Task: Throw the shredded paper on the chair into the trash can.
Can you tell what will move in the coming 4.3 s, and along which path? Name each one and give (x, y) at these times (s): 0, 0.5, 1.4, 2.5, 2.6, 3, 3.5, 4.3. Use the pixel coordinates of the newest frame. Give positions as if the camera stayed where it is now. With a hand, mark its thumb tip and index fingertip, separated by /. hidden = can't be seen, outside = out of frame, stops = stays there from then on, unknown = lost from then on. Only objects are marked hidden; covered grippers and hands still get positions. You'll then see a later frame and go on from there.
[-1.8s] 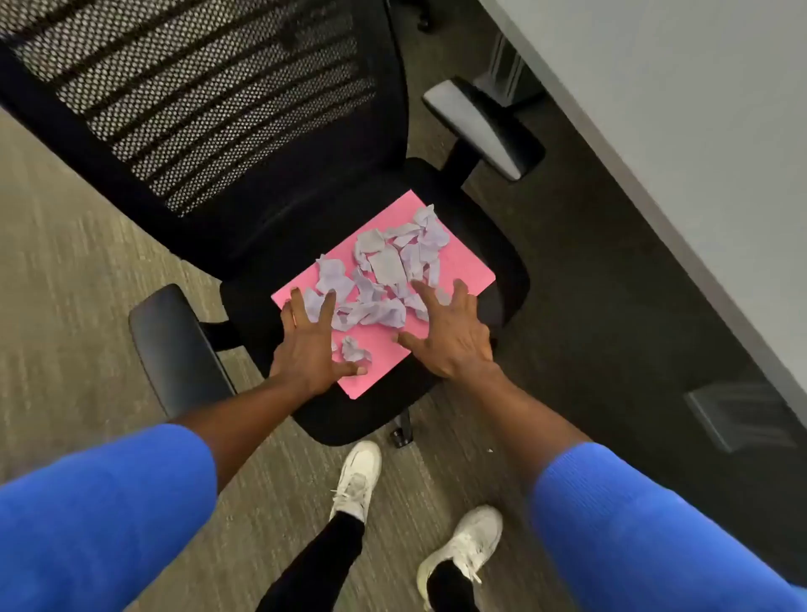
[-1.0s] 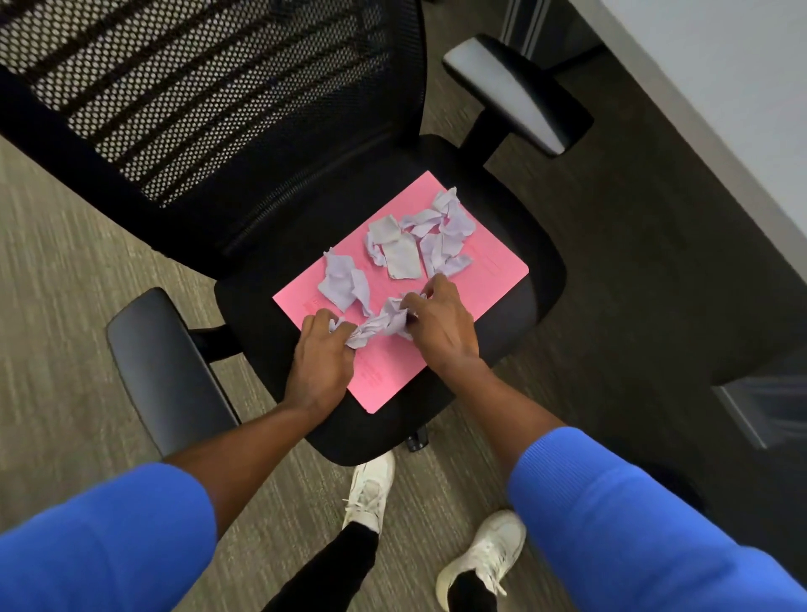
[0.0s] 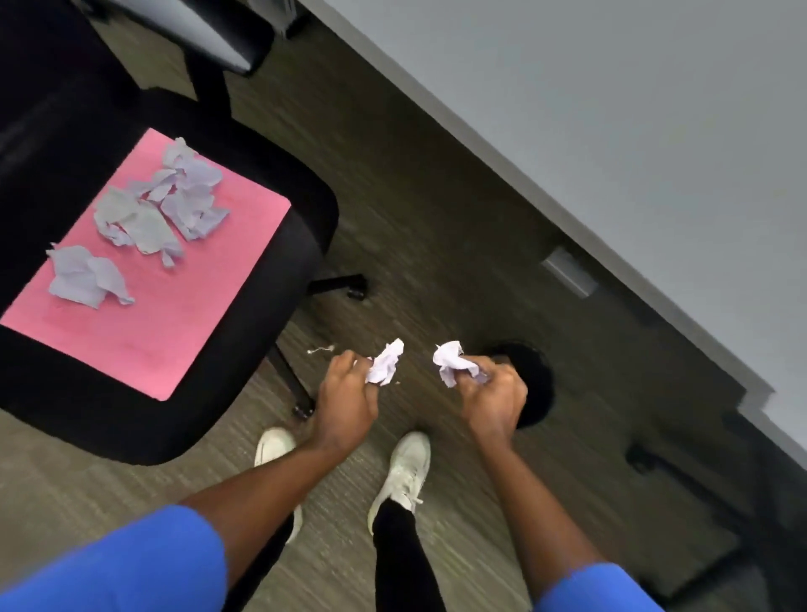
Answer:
crumpled paper scraps: (385, 362) (497, 390) hidden hidden hidden hidden hidden hidden
crumpled paper scraps: (455, 362) (528, 393) hidden hidden hidden hidden hidden hidden
crumpled paper scraps: (86, 276) (86, 276) (86, 276) (86, 276) (86, 276) (110, 278) (145, 309) (432, 363)
crumpled paper scraps: (193, 212) (193, 212) (193, 212) (193, 212) (193, 212) (167, 232) (202, 248) (483, 376)
left hand: (365, 385)/(370, 378) (494, 399)/(482, 392) (484, 407)/(476, 411) (140, 279)/(61, 238) (132, 279)/(82, 245) (119, 289)/(110, 270) (139, 313)/(139, 299) (430, 368)/(438, 362)
right hand: (460, 370)/(459, 365) (528, 398)/(532, 399) (505, 370)/(513, 357) (132, 265)/(138, 189) (130, 264)/(133, 193) (149, 266)/(149, 247) (195, 280)/(191, 268) (472, 383)/(474, 377)

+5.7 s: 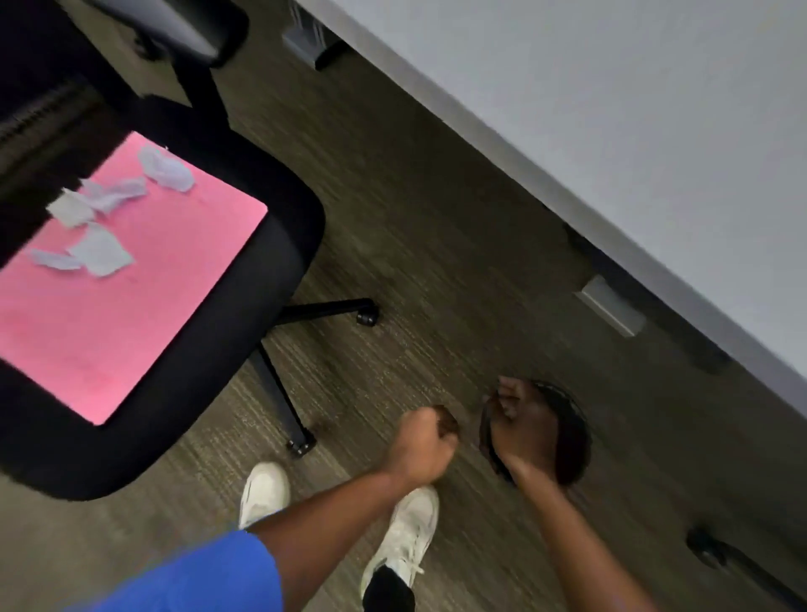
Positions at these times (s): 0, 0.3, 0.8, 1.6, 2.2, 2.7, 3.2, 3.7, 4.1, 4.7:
flat white paper scraps: (91, 242) (91, 242) (91, 242) (80, 251) (105, 277) (119, 287) (144, 285) (185, 288) (371, 331) (532, 427)
twisted paper scraps: (145, 178) (145, 178) (145, 178) (133, 199) (205, 258) (295, 326) (326, 340) (352, 355) (439, 374) (556, 443)
left hand: (450, 433)/(447, 435) (301, 365)/(294, 380) (109, 243)/outside (84, 257)/(76, 242) (70, 275)/(81, 272) (89, 292)/(91, 279) (132, 291)/(127, 287) (171, 290)/(165, 292) (360, 333)/(356, 335) (530, 429)/(524, 421)
right hand: (488, 399)/(496, 383) (358, 330)/(373, 299) (127, 241)/(136, 159) (100, 221)/(104, 196) (177, 264)/(171, 246) (271, 337)/(266, 314) (305, 351)/(306, 330) (338, 369)/(338, 345) (428, 386)/(435, 373) (553, 444)/(561, 443)

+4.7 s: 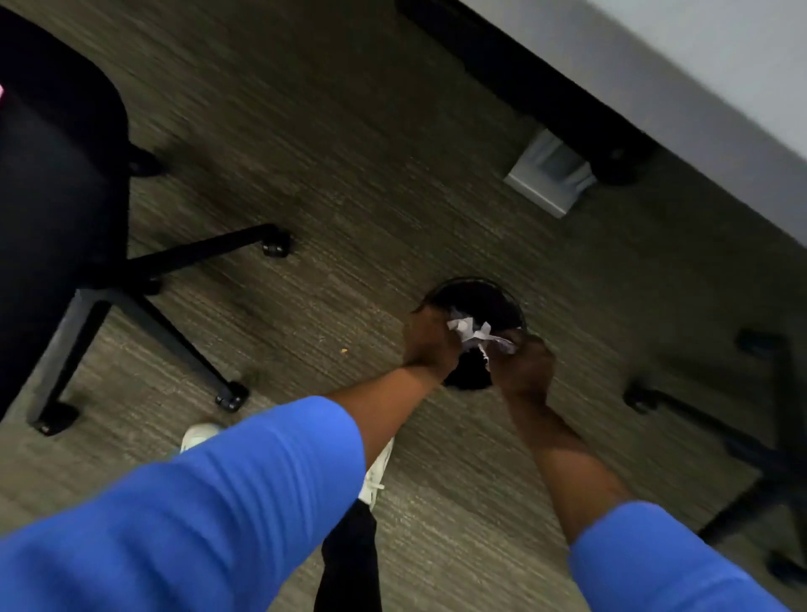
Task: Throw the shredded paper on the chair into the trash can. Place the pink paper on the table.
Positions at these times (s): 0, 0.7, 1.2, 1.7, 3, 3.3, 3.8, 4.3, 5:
left hand: (459, 331)/(453, 325) (428, 333)/(433, 341) (102, 262)/(109, 262) outside outside unknown
right hand: (486, 342)/(495, 339) (445, 330)/(454, 316) (184, 261)/(189, 232) outside outside unknown

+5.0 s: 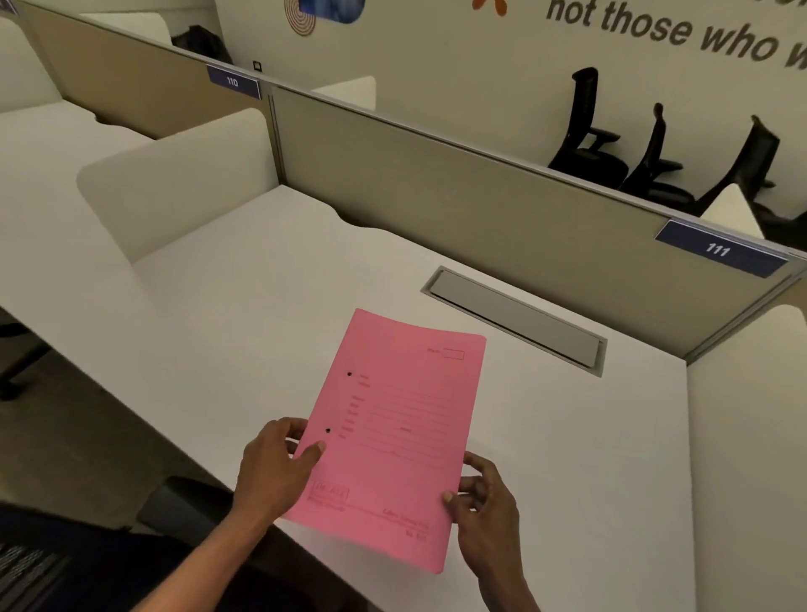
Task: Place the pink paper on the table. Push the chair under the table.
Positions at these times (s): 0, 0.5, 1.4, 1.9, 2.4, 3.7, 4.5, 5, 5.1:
pink paper folder: (391, 434) (389, 359) (387, 299) (378, 288) (381, 285) (384, 277) stops
left hand: (321, 440)/(309, 425) (339, 356)/(329, 352) (365, 297)/(340, 288) (362, 282)/(338, 274) (367, 275)/(343, 265) (369, 314)/(340, 289) (353, 350)/(335, 335) (295, 484)/(286, 475) (289, 522)/(277, 520)
right hand: (450, 497)/(456, 456) (433, 394)/(440, 361) (412, 322)/(417, 311) (406, 304)/(413, 297) (407, 301)/(417, 294) (380, 339)/(393, 315) (382, 396)/(396, 364) (399, 496)/(407, 450) (398, 530)/(407, 481)

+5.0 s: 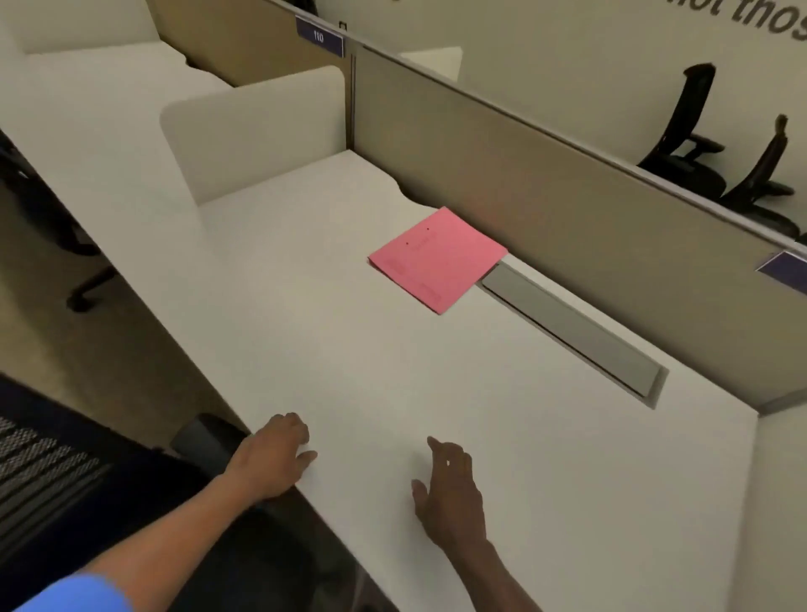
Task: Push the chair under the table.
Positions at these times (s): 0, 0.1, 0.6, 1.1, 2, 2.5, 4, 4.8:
black mesh office chair: (120, 517) (120, 517) (120, 517) (120, 517) (120, 517) (128, 535) (207, 525) (211, 571)
left hand: (318, 446)/(310, 435) (307, 481)/(296, 476) outside outside outside outside outside outside
right hand: (417, 481)/(432, 438) (411, 515)/(428, 469) outside outside outside outside outside outside

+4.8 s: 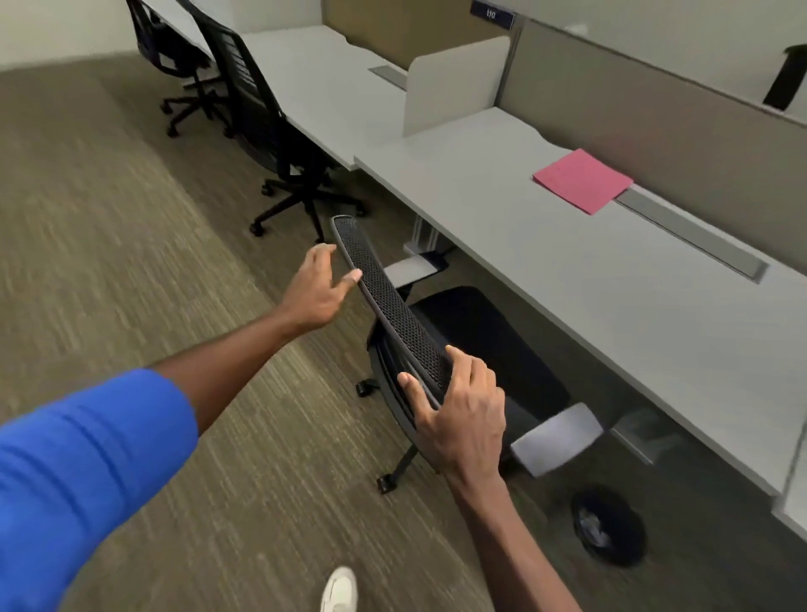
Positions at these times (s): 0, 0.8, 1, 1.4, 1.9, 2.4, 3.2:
black mesh office chair: (435, 366) (462, 364) (462, 365) (474, 360) (492, 356) (505, 351) (511, 342)
left hand: (359, 274)/(334, 251) (407, 281)/(393, 269) (416, 277)/(403, 268) (438, 264)/(429, 260) (467, 243)/(461, 244) (489, 232)/(482, 234) (502, 221)/(490, 227)
right hand: (407, 372)/(451, 352) (494, 396)/(524, 382) (508, 392)/(537, 377) (537, 369)/(563, 355) (563, 345)/(589, 331) (593, 321)/(614, 319) (614, 297)/(627, 310)

